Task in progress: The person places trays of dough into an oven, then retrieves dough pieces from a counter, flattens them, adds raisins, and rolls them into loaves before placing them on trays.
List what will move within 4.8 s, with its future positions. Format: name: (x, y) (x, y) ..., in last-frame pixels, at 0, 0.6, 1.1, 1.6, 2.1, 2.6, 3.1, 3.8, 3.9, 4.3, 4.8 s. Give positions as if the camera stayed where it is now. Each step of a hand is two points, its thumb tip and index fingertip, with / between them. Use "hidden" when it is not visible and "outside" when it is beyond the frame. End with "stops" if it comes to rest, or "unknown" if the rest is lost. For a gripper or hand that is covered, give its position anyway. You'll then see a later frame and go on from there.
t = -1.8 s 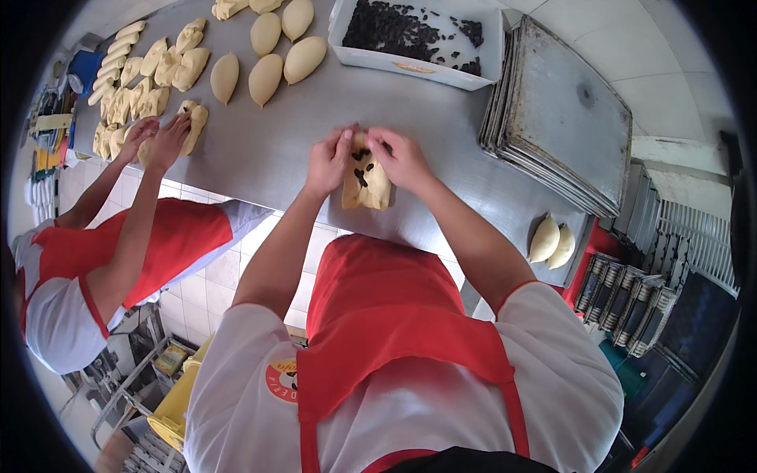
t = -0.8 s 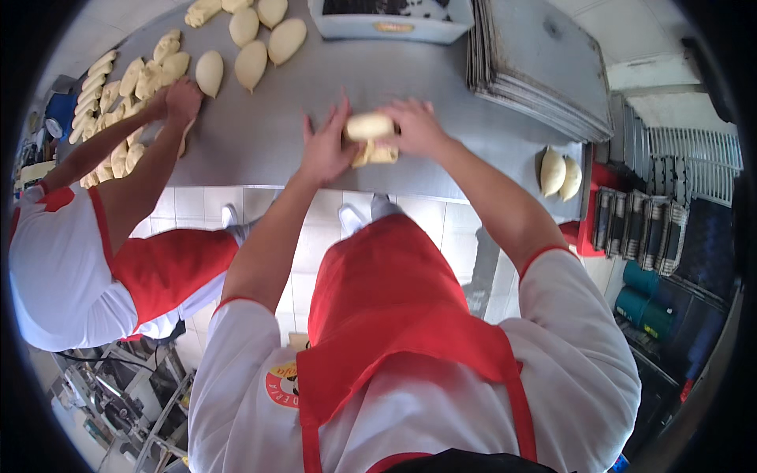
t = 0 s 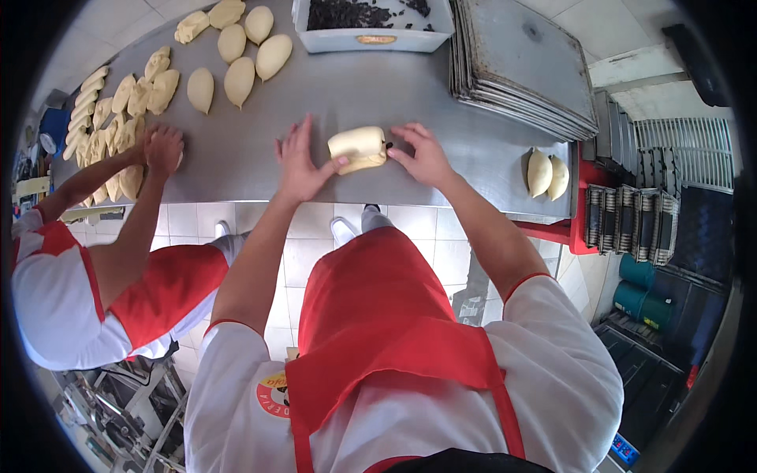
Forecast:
raisin-filled dough piece: (357, 148) (356, 145) (358, 150) (362, 145) (360, 141) (356, 141) (362, 157) (357, 149) (357, 156) (367, 167) (383, 158)
left hand: (346, 158)/(310, 114) (339, 162)/(334, 121) (348, 161)/(335, 124) (332, 112)/(308, 94) (357, 153)/(336, 109) (351, 161)/(332, 134) (351, 172)/(333, 143) (353, 166)/(331, 137) (356, 168)/(332, 137) (369, 171)/(346, 153) (376, 146)/(352, 118)
right hand: (387, 151)/(392, 132) (367, 163)/(374, 127) (362, 168)/(359, 127) (388, 97)/(392, 89) (367, 157)/(365, 111) (361, 165)/(369, 123) (363, 177)/(371, 134) (358, 173)/(372, 134) (361, 179)/(372, 140) (390, 153)/(381, 141) (395, 140)/(387, 124)

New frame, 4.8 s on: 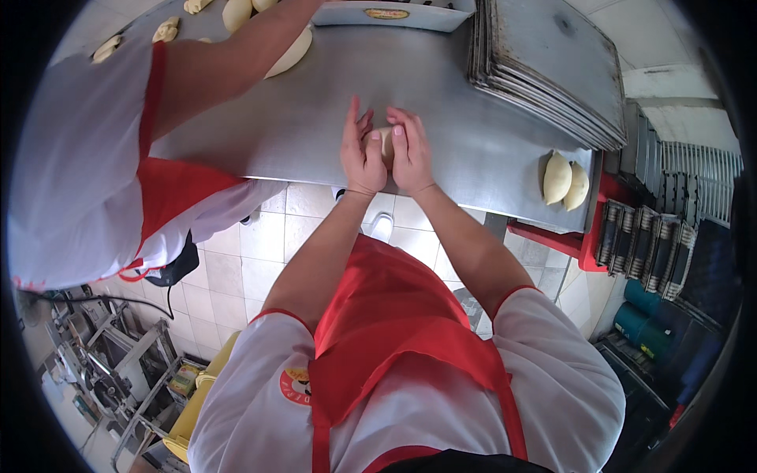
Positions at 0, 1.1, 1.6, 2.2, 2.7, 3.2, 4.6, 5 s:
raisin-filled dough piece: (384, 145) hidden (393, 116) (405, 133) (535, 164) (533, 164) (538, 169) (538, 169)
pale dough piece: (198, 5) (198, 5) (198, 5) (198, 5) (198, 5) (198, 5) outside (340, 30)
left hand: (378, 132)/(356, 99) (386, 107)/(380, 78) (399, 113)/(396, 86) (296, 144)/(293, 113) (358, 139)/(354, 106) (385, 153)/(383, 127) (226, 3)/outside (313, 7)/(313, 15)
right hand: (399, 127)/(393, 109) (397, 108)/(399, 95) (398, 114)/(399, 101) (403, 147)/(395, 114) (515, 181)/(543, 150) (523, 184)/(523, 142) (350, 36)/(357, 17) (355, 31)/(362, 28)

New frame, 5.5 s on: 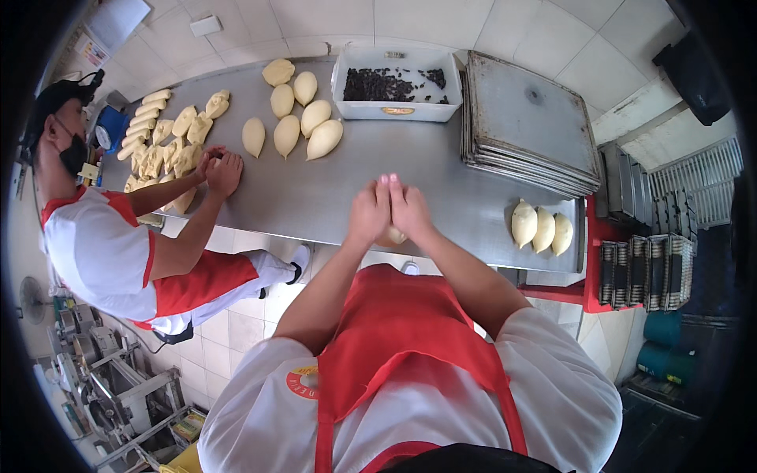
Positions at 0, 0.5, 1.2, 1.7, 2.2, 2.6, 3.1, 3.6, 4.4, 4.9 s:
pale dough piece: (392, 231) (372, 185) (377, 187) (377, 192) (377, 178) (381, 180) (378, 191) (378, 198) (375, 186) (375, 186)
pinch of dark raisins: hidden hidden hidden hidden hidden hidden hidden (378, 108) (380, 166) (377, 179)
left hand: (371, 178)/(372, 184) (369, 208)/(374, 183) (359, 168)/(360, 159) (366, 184)/(369, 171) (371, 200)/(373, 181) (372, 208)/(375, 192) (372, 181)/(372, 163) (401, 188)/(388, 157) (358, 205)/(345, 182) (354, 214)/(346, 197)
right hand: (381, 182)/(385, 185) (378, 207)/(375, 189) (397, 165)/(396, 160) (385, 188)/(383, 177) (380, 205)/(381, 189) (383, 212)/(381, 204) (377, 183)/(378, 172) (381, 110)/(377, 105) (380, 164)/(381, 159) (384, 193)/(381, 186)

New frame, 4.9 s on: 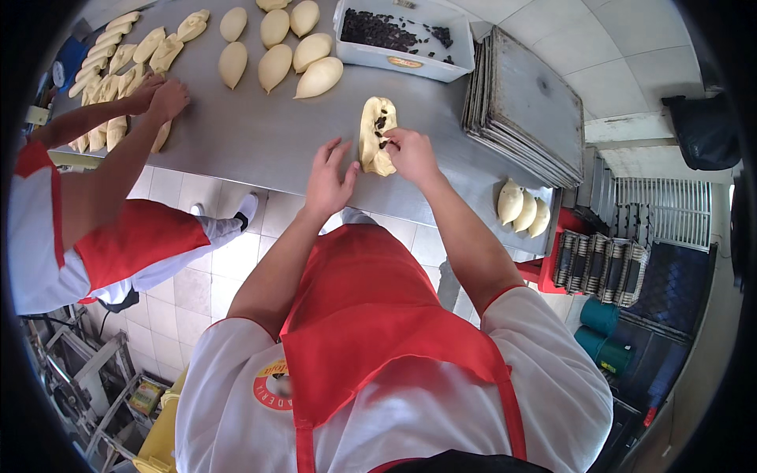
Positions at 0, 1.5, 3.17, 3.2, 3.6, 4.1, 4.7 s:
pale dough piece: (378, 136) (382, 156) (394, 145) (392, 142) (384, 145) (379, 164) (382, 156)
left hand: (354, 164)/(347, 143) (370, 154)/(370, 123) (389, 114)/(377, 96) (387, 114)/(376, 96) (372, 157)/(371, 113) (369, 172)/(361, 142) (378, 173)/(368, 136)
right hand: (388, 146)/(385, 138) (384, 151)/(388, 124) (414, 114)/(416, 115) (406, 115)/(411, 113) (379, 167)/(396, 127) (376, 180)/(395, 146) (373, 176)/(399, 149)

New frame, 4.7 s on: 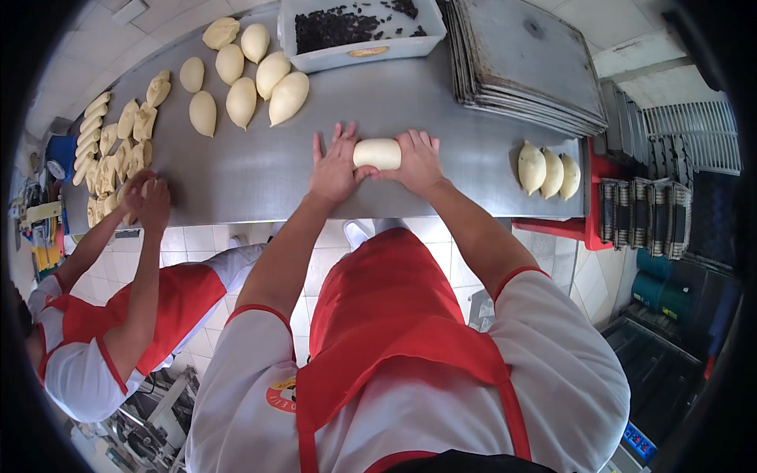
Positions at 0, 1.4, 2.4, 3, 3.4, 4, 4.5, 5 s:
pale dough piece: (377, 154) (399, 162) (399, 154) (401, 158) (394, 168) (514, 157) (500, 165) (506, 163)
left hand: (378, 173)/(358, 137) (386, 149)/(367, 123) (402, 148)/(386, 120) (410, 150)/(397, 122) (341, 139)/(324, 114) (302, 126)/(294, 113) (258, 115)/(244, 102) (236, 43)/(234, 28)
right hand: (375, 176)/(394, 140) (413, 146)/(403, 134) (408, 146)/(402, 136) (409, 151)/(403, 138) (409, 186)/(381, 166) (502, 168)/(526, 143) (503, 186)/(504, 160) (409, 141)/(405, 113)

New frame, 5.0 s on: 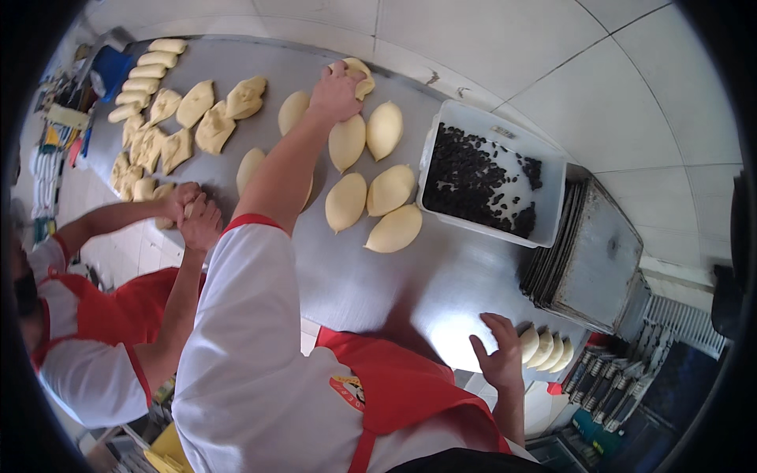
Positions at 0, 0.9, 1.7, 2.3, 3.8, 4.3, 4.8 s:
pale dough piece: (356, 78) (474, 337) (435, 317) (445, 297) (434, 308) stops
left hand: (354, 99)/(359, 76) (466, 315)/(457, 301) (417, 329)/(425, 313) (435, 297)/(446, 275) (414, 318)/(421, 301) (427, 285)/(433, 265) (419, 281)/(418, 260)
right hand: (474, 339)/(485, 318) (488, 327)/(478, 299) (428, 337)/(432, 320) (440, 290)/(448, 267) (436, 324)/(442, 302) (445, 289)/(453, 266) (481, 185)/(482, 168)

